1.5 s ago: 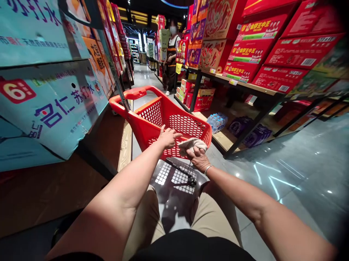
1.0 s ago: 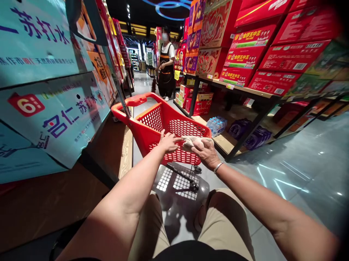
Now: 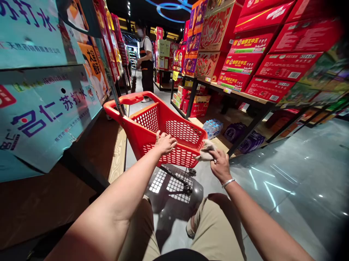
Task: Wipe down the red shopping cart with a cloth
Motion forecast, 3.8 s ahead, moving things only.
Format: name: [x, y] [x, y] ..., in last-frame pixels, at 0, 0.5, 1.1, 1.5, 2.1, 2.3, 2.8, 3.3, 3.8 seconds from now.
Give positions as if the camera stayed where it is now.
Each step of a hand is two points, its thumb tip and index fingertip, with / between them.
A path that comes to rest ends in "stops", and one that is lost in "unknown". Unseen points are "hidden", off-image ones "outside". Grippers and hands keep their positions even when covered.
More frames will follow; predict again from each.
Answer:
off-white cloth: [206, 151] [185, 146] [188, 158] [193, 159] [197, 153] [189, 158] [195, 149] [196, 153] [178, 161]
left hand: [176, 142]/[176, 145] [178, 145]/[177, 144] [179, 142]/[178, 144] [178, 140]/[174, 143] [172, 142]/[170, 143] [180, 152]/[178, 152] [180, 159]/[181, 161] [177, 160]/[178, 160] [171, 155]/[173, 157]
right hand: [213, 160]/[206, 152] [192, 154]/[184, 145] [187, 166]/[182, 165] [195, 167]/[188, 165] [204, 158]/[195, 151] [197, 164]/[188, 156] [199, 154]/[193, 150] [199, 151]/[194, 150] [177, 172]/[170, 168]

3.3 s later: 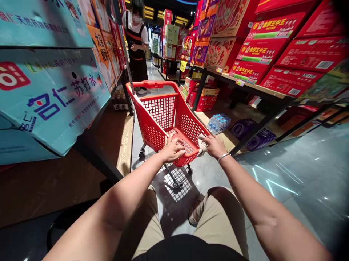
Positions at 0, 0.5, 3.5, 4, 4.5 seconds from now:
off-white cloth: [203, 146] [184, 153] hidden [194, 146] [190, 147]
left hand: [184, 152]/[185, 153] [178, 147]/[179, 149] [166, 151]/[171, 133] [176, 159]/[180, 150] [176, 160]/[177, 156]
right hand: [206, 145]/[201, 143] [183, 164]/[177, 160] unknown

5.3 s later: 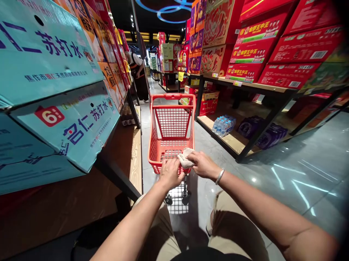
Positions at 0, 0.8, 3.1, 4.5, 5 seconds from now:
red shopping cart: [172, 136] [173, 137] [179, 132] [176, 133] [176, 133]
off-white cloth: [187, 157] [186, 151] [196, 161] [199, 132] [193, 152]
left hand: [182, 172]/[180, 164] [184, 172]/[182, 166] [185, 167]/[187, 160] [181, 161]/[180, 165] [179, 161]/[179, 164]
right hand: [194, 165]/[185, 161] [186, 155]/[183, 150] [193, 151]/[195, 152] [200, 135]/[201, 132] [192, 149]/[192, 148]

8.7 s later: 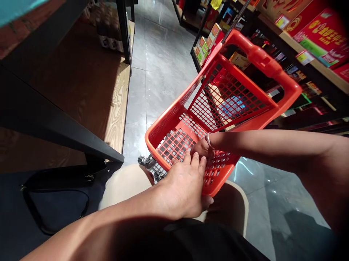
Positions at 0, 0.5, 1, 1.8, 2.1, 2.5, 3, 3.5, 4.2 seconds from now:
red shopping cart: [210, 120] [214, 114] [222, 115] [231, 117] [232, 118] [228, 120] [229, 120] [230, 123] [226, 124]
off-white cloth: hidden hidden hidden [297, 119] [265, 125] [262, 129] [243, 140] [202, 141] [234, 148]
left hand: [210, 200]/[205, 160] [197, 169]/[192, 142] [182, 161]/[183, 140] [210, 141]/[202, 138] [210, 140]/[200, 138] [201, 134]/[189, 136] [203, 133]/[188, 138] [198, 130]/[184, 135] [200, 131]/[183, 136]

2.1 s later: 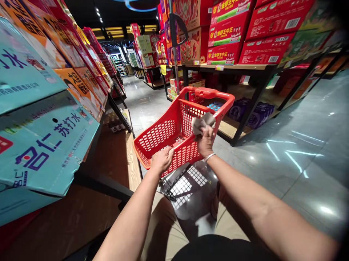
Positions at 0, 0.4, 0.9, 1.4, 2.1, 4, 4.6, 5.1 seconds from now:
red shopping cart: [180, 132] [178, 134] [177, 134] [180, 135] [177, 137] [159, 139] stops
off-white cloth: [203, 123] [204, 126] [204, 137] [173, 153] [206, 145] [200, 114] [195, 108] [183, 120]
left hand: [173, 150]/[172, 152] [165, 150]/[164, 154] [165, 149]/[163, 156] [161, 149]/[162, 156] [162, 149]/[161, 157] [148, 152]/[148, 154] stops
right hand: [200, 137]/[198, 129] [207, 135]/[201, 132] [202, 144]/[202, 137] [178, 159]/[173, 158] [205, 150]/[205, 145] [195, 123]/[199, 113] [199, 115]/[193, 108] [188, 119]/[183, 117]

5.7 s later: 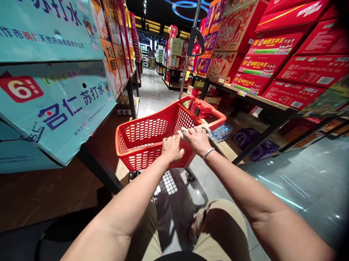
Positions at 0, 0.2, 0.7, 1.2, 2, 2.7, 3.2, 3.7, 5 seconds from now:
red shopping cart: [166, 135] [167, 135] [170, 135] [169, 135] [172, 136] [175, 134] [177, 134] [177, 137] [168, 140]
off-white cloth: [194, 131] [192, 131] [214, 130] [215, 126] [221, 126] [211, 131] [214, 133] [215, 142] hidden
left hand: [183, 149]/[181, 136] [182, 148]/[179, 137] [183, 146]/[180, 137] [182, 148]/[180, 136] [179, 142]/[178, 139] [201, 145]/[199, 133] [195, 142]/[193, 137] [190, 146]/[186, 134] [189, 159]/[180, 152]
right hand: [188, 136]/[183, 131] [194, 133]/[190, 129] [204, 140]/[212, 129] [215, 134]/[215, 121] [228, 130]/[219, 125] [214, 136]/[205, 132] [217, 140]/[207, 134] [218, 149]/[209, 142] [191, 107]/[192, 106]

